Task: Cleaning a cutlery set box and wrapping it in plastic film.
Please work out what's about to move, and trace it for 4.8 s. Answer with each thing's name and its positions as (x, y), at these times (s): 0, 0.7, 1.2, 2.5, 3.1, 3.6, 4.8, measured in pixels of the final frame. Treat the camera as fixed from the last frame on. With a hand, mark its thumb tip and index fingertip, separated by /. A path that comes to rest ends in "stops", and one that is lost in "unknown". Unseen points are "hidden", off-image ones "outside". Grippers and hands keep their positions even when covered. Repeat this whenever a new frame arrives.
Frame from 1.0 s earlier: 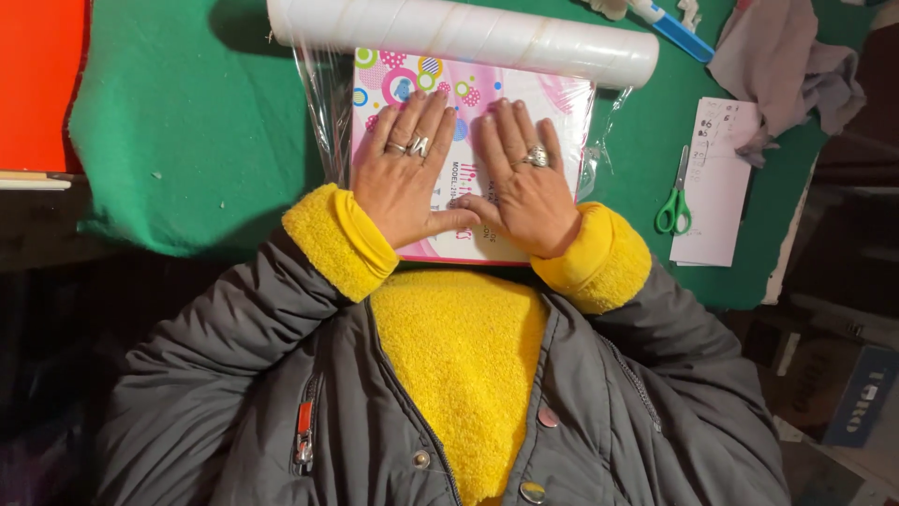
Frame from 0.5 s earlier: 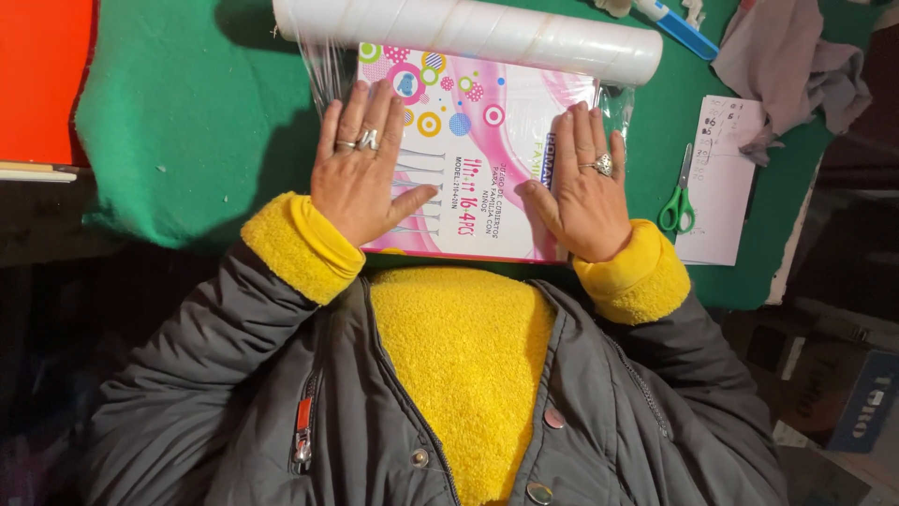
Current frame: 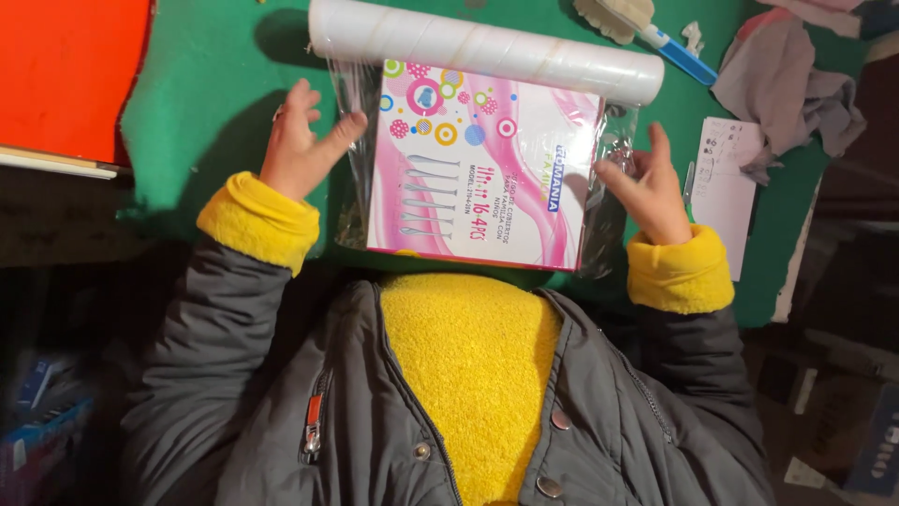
pink and white cutlery box: (480, 166) (489, 179) (485, 181) (483, 188) (485, 188) (489, 187) (498, 168)
left hand: (366, 130)/(294, 74) (401, 88)/(405, 89) (408, 104)/(395, 83) (396, 97)/(393, 82) (392, 102)/(387, 81) (388, 101)/(365, 79) (395, 109)/outside
right hand: (602, 167)/(651, 126) (598, 141)/(595, 128) (587, 146)/(588, 124) (600, 143)/(599, 107) (601, 144)/(615, 103) (614, 150)/(653, 110) (622, 163)/(636, 96)

